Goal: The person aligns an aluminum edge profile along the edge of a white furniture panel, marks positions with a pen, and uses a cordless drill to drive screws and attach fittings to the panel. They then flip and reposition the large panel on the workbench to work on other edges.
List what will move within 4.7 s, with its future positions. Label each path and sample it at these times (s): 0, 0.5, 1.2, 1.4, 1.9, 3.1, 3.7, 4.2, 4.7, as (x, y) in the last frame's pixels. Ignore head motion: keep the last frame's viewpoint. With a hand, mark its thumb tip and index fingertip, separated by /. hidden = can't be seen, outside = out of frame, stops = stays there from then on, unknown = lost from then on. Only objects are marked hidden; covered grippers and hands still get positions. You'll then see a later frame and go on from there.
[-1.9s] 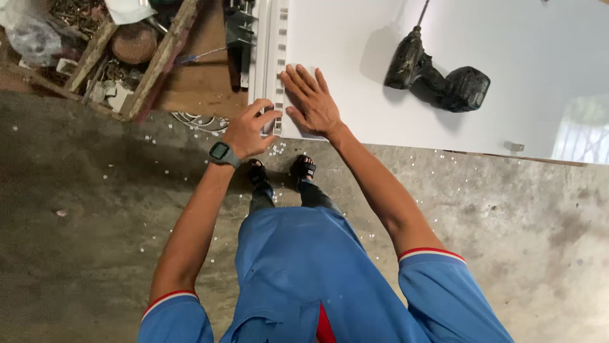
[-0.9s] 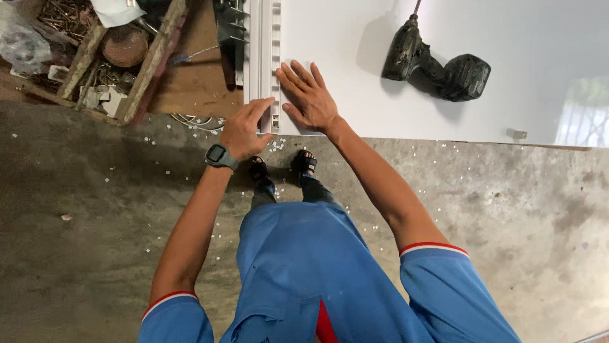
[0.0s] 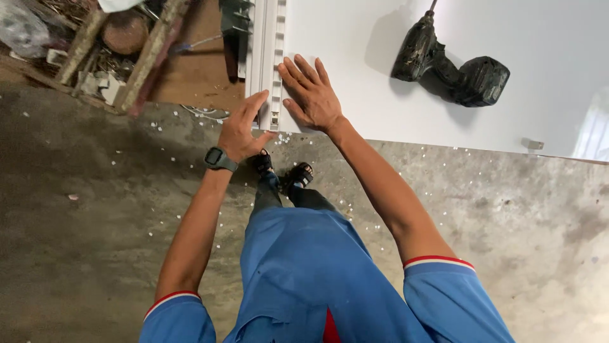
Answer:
white slotted rail: (279, 55) (298, 53) (305, 57) (305, 54) (331, 24) outside outside outside (360, 22)
left hand: (275, 135)/(266, 92) (279, 132)/(259, 99) (276, 132)/(258, 100) (276, 130)/(258, 99) (278, 130)/(273, 111) outside outside outside (218, 68)/(231, 80)
right hand: (284, 99)/(280, 65) (300, 79)/(299, 58) (306, 75)/(306, 60) (304, 70)/(306, 57) (322, 80)/(324, 67) (353, 57)/(357, 46) (341, 59)/(346, 49) (343, 65)/(348, 51) outside

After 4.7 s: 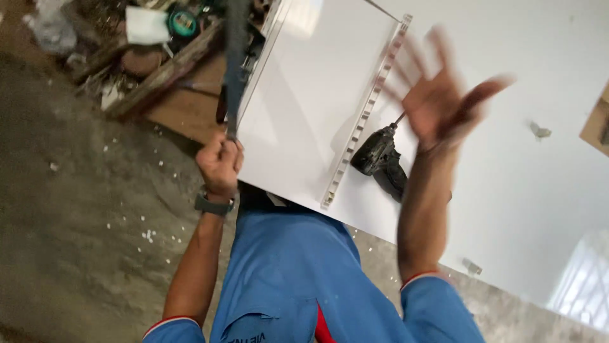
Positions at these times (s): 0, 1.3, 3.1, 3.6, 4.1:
metal L-shaped square ruler: (235, 62) (271, 100) (291, 105) (290, 114) (290, 120)
blue ballpoint pen: (210, 94) (210, 94) (210, 94) (220, 103) (230, 112)
left hand: (227, 135)/(235, 145) (244, 198)/(245, 202) (258, 196)/(259, 196) (259, 197)/(258, 196) (259, 199)/(261, 200)
right hand: (507, 90)/(435, 30) (291, 205)/(259, 225) unknown

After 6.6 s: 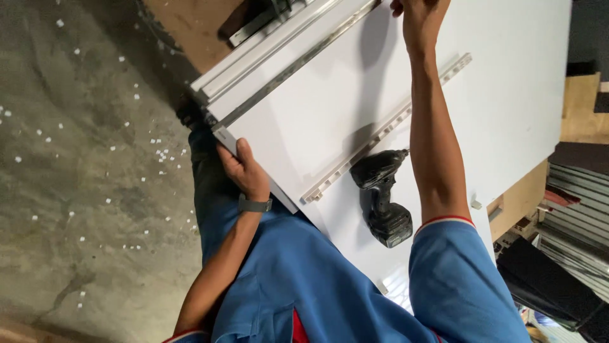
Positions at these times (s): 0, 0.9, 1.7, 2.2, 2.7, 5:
metal L-shaped square ruler: (300, 63) (323, 61) (317, 59) (301, 54) outside outside
blue ballpoint pen: hidden (297, 95) (273, 98) (397, 31) (423, 187) outside
left hand: (241, 142)/(232, 130) (253, 139)/(250, 137) (250, 139)/(246, 134) (238, 128)/(238, 123) outside outside

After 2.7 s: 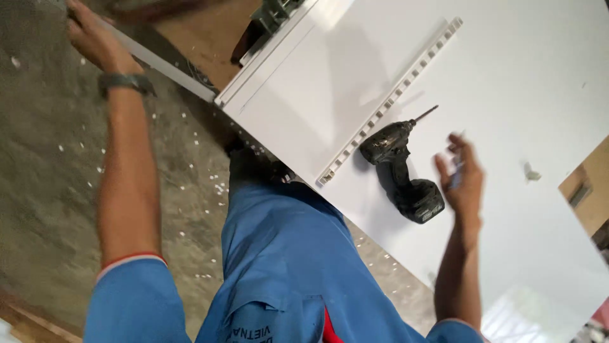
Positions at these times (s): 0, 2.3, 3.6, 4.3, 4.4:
white slotted rail: (390, 100) (402, 125) (370, 83) (377, 79) (375, 78)
metal L-shaped square ruler: (157, 63) outside stops
blue ballpoint pen: (458, 170) outside stops
left hand: (69, 8)/(94, 22) outside (397, 18)/(397, 9) (397, 25)/(400, 17) (392, 26)/(396, 19)
right hand: (435, 155)/(451, 135) (346, 170)/(363, 170) (328, 97)/(363, 78) (319, 99)/(343, 78) (317, 99)/(346, 76)

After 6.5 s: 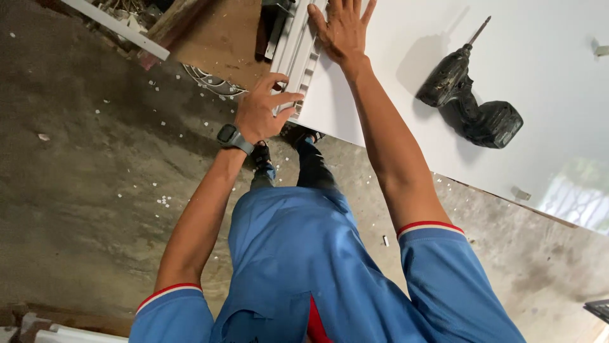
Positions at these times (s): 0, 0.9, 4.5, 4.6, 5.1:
white slotted rail: (313, 52) (312, 45) (315, 34) (313, 34) (308, 33)
left hand: (294, 113)/(300, 99) (293, 103)/(298, 94) (298, 111)/(306, 86) (296, 111)/(304, 86) (294, 111)/(302, 90)

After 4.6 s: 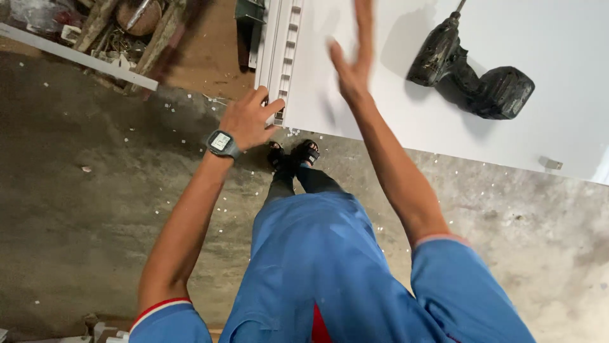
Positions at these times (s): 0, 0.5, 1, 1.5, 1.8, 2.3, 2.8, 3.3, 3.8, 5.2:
white slotted rail: (290, 48) (286, 47) (290, 45) (296, 28) (298, 25) outside stops
black cordless drill: (466, 78) (466, 78) (466, 78) (466, 78) (466, 78) (466, 78) (461, 70) (450, 72) (446, 64) (447, 51)
left hand: (280, 128)/(282, 103) (278, 128)/(281, 107) (283, 128)/(283, 106) (281, 126)/(284, 105) (283, 129)/(286, 104) (193, 83)/(186, 55) outside outside outside outside
right hand: (330, 44)/(356, 4) (300, 131)/(304, 108) (285, 123)/(292, 107) (285, 121)/(291, 108) (292, 124)/(302, 104) (455, 106)/(479, 68) (427, 72)/(461, 6) (418, 72)/(442, 12) (414, 61)/(439, 11) (422, 40)/outside

